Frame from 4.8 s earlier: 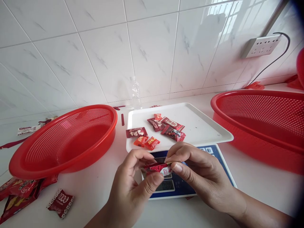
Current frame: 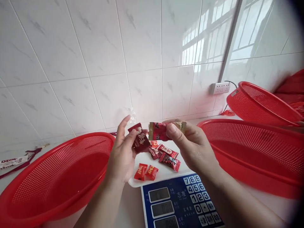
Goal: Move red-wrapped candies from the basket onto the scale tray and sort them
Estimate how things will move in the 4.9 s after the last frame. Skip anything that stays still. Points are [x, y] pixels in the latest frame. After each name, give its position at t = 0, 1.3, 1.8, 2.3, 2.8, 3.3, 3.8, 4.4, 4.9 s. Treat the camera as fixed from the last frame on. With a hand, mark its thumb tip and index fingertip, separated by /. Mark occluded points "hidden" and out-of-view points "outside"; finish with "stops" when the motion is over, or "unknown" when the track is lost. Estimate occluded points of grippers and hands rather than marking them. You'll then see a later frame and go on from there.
red candy with gold ends: [164, 131] [144, 130] hidden hidden hidden [149, 122] [142, 121] [160, 132] hidden
maroon candy with cream lettering: [140, 139] [139, 145] [155, 157] [139, 148] [137, 146] [145, 150] [148, 155] [159, 168] [165, 180]
black and red candy: [170, 162] [168, 137] [161, 140] [140, 128] [137, 126] [141, 129] [138, 131] [154, 140] [167, 153]
red candy with cream arch label: [168, 151] [168, 151] [167, 150] [166, 149] [163, 132] [162, 139] [164, 138] [176, 133] [181, 141]
left hand: [137, 128]/[136, 121] [139, 131]/[142, 129] [160, 139]/[164, 139] [141, 126]/[143, 129] [136, 125]/[140, 127] [141, 130]/[145, 123] [148, 133]/[144, 128] [166, 141]/[164, 142] [176, 150]/[173, 151]
right hand: [167, 125]/[163, 136] [167, 142]/[163, 138] [161, 148]/[158, 139] [169, 151]/[168, 145] [166, 135]/[163, 129] [165, 141]/[162, 140] [164, 143]/[162, 145] [179, 122]/[177, 142] [182, 128]/[185, 151]

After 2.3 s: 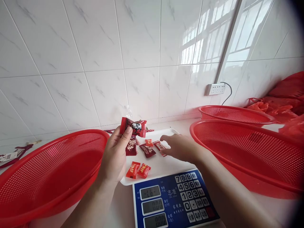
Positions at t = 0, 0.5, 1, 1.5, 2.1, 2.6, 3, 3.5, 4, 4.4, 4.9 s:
red candy with gold ends: hidden hidden [142, 121] [135, 120] [153, 130] hidden hidden hidden hidden hidden [189, 169]
maroon candy with cream lettering: [131, 146] [129, 144] [136, 149] [139, 154] [149, 167] [155, 179] [161, 190] [163, 188] [165, 191] [165, 192] [162, 194]
black and red candy: [133, 127] [130, 125] [133, 128] [130, 130] [147, 139] [159, 152] [178, 166] [181, 175] [183, 178] [182, 176] [181, 182]
red candy with cream arch label: [160, 148] [157, 131] [154, 138] [156, 137] [168, 132] [172, 141] [179, 146] [177, 145] [181, 149] [181, 150] [174, 145]
left hand: [134, 125]/[137, 127] [129, 123]/[133, 125] [133, 128]/[138, 121] [140, 132]/[137, 127] [158, 141]/[156, 141] [167, 150]/[164, 151] [176, 157]/[172, 159] [176, 156]/[176, 159] [179, 158]/[178, 158] [179, 159]/[181, 158] [173, 159]/[182, 157]
right hand: [162, 150]/[162, 144] [160, 134]/[158, 128] [156, 140]/[154, 139] [155, 143]/[154, 144] [171, 122]/[169, 141] [173, 127]/[175, 151] [180, 131]/[184, 155] [192, 168]/[163, 146] [194, 173]/[169, 154] [190, 168]/[171, 156] [189, 143]/[168, 151]

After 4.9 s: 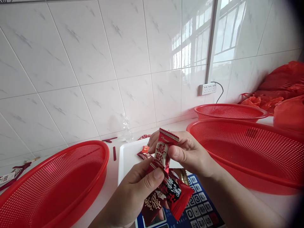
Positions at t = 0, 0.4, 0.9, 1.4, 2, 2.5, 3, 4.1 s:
red candy with gold ends: [180, 175] [181, 176] [182, 177] [186, 188] [181, 183] [175, 173] hidden hidden
maroon candy with cream lettering: [152, 205] [153, 206] [154, 209] [155, 212] [152, 209] [152, 202] hidden hidden
black and red candy: [173, 189] [175, 192] [177, 194] [177, 203] [173, 199] [170, 190] hidden hidden
red candy with cream arch label: [162, 152] [164, 156] [168, 158] [174, 164] [169, 161] [166, 156] [156, 149] [161, 152]
left hand: [163, 166]/[173, 163] [166, 169]/[176, 169] [168, 170]/[177, 172] [172, 175]/[186, 179] [168, 171]/[181, 167] [166, 168]/[169, 185] [147, 157]/[152, 155] [150, 161]/[154, 155]
right hand: [170, 151]/[156, 160] [172, 154]/[153, 159] [179, 156]/[160, 158] [181, 208]/[160, 186] [191, 192]/[157, 175] [183, 156]/[156, 149] [161, 166]/[149, 144] [157, 169]/[147, 155]

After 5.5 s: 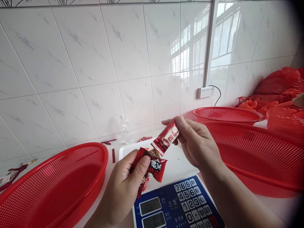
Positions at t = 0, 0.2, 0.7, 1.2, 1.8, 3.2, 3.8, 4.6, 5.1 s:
red candy with gold ends: [154, 153] [142, 140] [142, 140] [141, 140] [135, 143] [191, 149] hidden hidden hidden
maroon candy with cream lettering: [142, 184] [133, 172] [113, 153] [139, 171] [131, 166] [122, 152] [129, 154] [175, 178] [233, 159]
black and red candy: [153, 165] [138, 151] [113, 135] [145, 156] [185, 140] hidden hidden hidden hidden
red candy with cream arch label: [167, 137] [168, 136] [184, 134] hidden hidden hidden hidden hidden hidden
left hand: [149, 156]/[153, 163] [129, 143]/[136, 147] [107, 134]/[111, 135] [142, 149]/[142, 147] [130, 143]/[132, 138] [126, 148]/[116, 126] [135, 154]/[130, 139] [160, 179]/[160, 169] unknown
right hand: [175, 117]/[160, 125] [178, 115]/[161, 125] [187, 123]/[188, 132] [177, 144]/[172, 138] [187, 144]/[187, 145] [190, 144]/[198, 153] [222, 148]/[222, 151] [185, 168]/[198, 179] [230, 148]/[240, 156]

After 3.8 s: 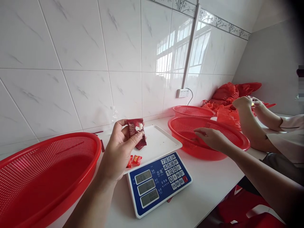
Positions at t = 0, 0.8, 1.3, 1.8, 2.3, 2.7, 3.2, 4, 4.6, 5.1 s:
maroon candy with cream lettering: [137, 132] [169, 147] [199, 139] hidden hidden hidden hidden hidden hidden hidden
small orange-red candy: [130, 161] [130, 161] [130, 161] [130, 161] [134, 162] [137, 163] [132, 136] [136, 140] [138, 137] [147, 144]
small orange-red candy: [136, 160] [136, 160] [136, 160] [136, 160] [142, 162] [150, 155] hidden hidden hidden hidden
red plastic mesh basket: [207, 137] [207, 137] [207, 137] [207, 137] [207, 137] [207, 137] [207, 137] [214, 133] [217, 133] [213, 135]
left hand: [143, 130]/[136, 121] [161, 147]/[160, 142] unknown
right hand: [194, 132]/[193, 134] [176, 140]/[181, 148] [198, 131]/[203, 137] [147, 168]/[138, 160] [142, 167]/[138, 166] [148, 155]/[148, 157] [192, 125]/[192, 127] [208, 157]/[197, 152] [208, 155]/[197, 150] [176, 149]/[168, 138]

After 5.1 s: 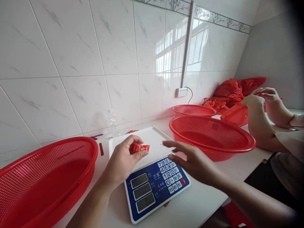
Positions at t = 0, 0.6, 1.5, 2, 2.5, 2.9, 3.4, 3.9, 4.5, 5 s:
dark red candy with heart label: [135, 147] [135, 147] [130, 143] [133, 144] [131, 140] [125, 140] [128, 145] [132, 155] stops
small orange-red candy: [141, 148] [187, 128] hidden hidden hidden hidden hidden hidden hidden hidden
small orange-red candy: [133, 142] [133, 142] hidden hidden hidden [135, 148] [140, 142] [143, 153] stops
handful of red-wrapped candies: hidden hidden hidden hidden hidden hidden hidden hidden [54, 189] [52, 172]
left hand: [148, 147]/[144, 146] [121, 129]/[118, 124] [118, 128]/[117, 124] [125, 132]/[124, 128] [124, 132]/[123, 129] [122, 130]/[124, 134] [126, 135]/[126, 134] [112, 153]/[114, 154] [75, 177]/[74, 174] [67, 153]/[59, 158]
right hand: [170, 152]/[163, 141] [187, 131]/[188, 132] [131, 150]/[130, 145] [133, 148]/[133, 142] [126, 143]/[127, 141] [125, 132]/[124, 139] [136, 132]/[130, 127] [137, 138]/[133, 132] stops

